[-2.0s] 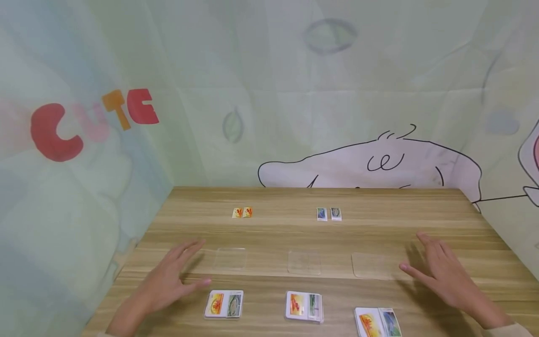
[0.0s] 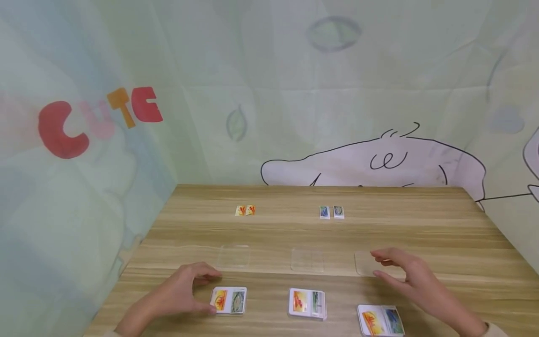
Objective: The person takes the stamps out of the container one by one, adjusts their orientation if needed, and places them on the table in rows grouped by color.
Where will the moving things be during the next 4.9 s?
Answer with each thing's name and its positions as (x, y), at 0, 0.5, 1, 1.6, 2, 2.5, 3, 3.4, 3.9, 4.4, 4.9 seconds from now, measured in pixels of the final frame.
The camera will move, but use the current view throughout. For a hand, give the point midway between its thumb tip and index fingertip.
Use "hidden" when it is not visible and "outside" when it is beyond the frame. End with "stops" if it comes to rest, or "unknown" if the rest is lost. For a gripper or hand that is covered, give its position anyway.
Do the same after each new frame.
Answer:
right hand: (359, 260) (346, 262) (339, 262) (327, 265) (319, 265) (308, 264) (298, 267) (284, 271) (270, 272) (255, 273) (243, 273)

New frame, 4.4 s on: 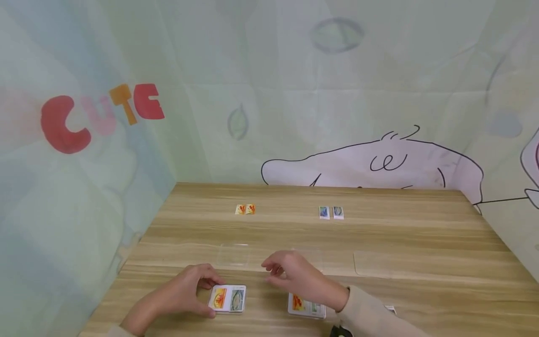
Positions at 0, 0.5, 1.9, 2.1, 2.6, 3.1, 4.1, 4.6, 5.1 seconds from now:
right hand: (255, 271) (243, 271) (228, 282) (228, 283) (228, 286) (228, 288) (228, 287) (228, 286) (232, 282)

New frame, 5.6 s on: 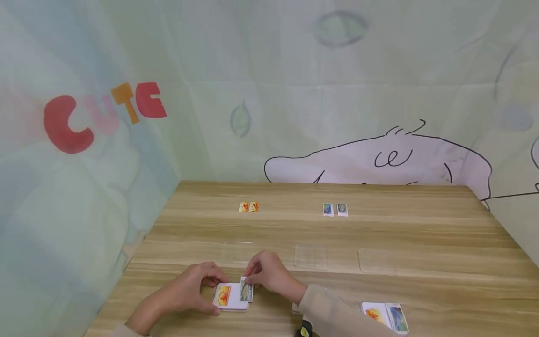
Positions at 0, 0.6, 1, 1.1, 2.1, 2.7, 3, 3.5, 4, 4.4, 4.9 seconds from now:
dark green stamp with oval picture: (247, 290) (245, 290) (245, 288) (245, 287) (254, 271) (263, 265) (268, 263) (276, 258) (285, 251) (293, 248) (302, 245)
right hand: (236, 277) (235, 276) (235, 275) (235, 274) (244, 258) (253, 252) (258, 250) (267, 245) (275, 239) (282, 237) (292, 235)

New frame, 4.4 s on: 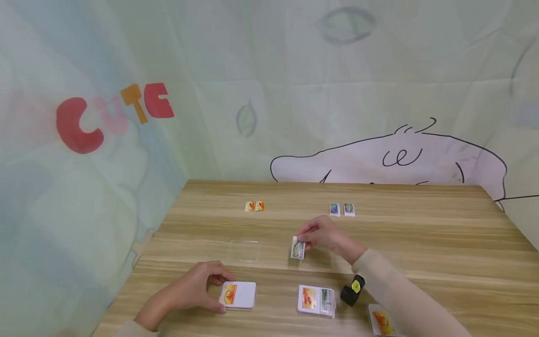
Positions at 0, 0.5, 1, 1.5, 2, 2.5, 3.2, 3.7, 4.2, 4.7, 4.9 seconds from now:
dark green stamp with oval picture: (298, 248) (307, 245) (318, 242) (326, 237) (332, 234) (338, 231) (347, 227) (354, 224) (362, 219) stops
right hand: (288, 237) (297, 235) (307, 231) (315, 227) (320, 224) (326, 222) (334, 217) (341, 215) (348, 209) (351, 208) (351, 207)

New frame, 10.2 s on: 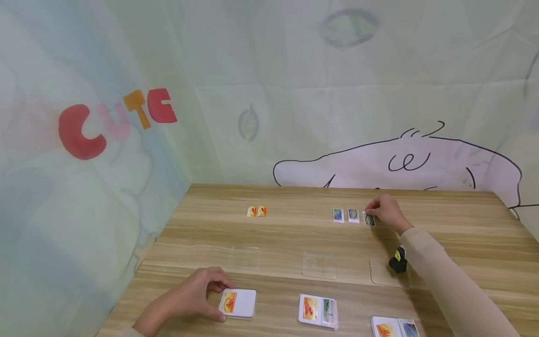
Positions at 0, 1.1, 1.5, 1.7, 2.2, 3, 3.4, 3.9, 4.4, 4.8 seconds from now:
right hand: (355, 211) (358, 208) (358, 207) (358, 207) (354, 206) (346, 207) (341, 209) (336, 211) (329, 212) (324, 213)

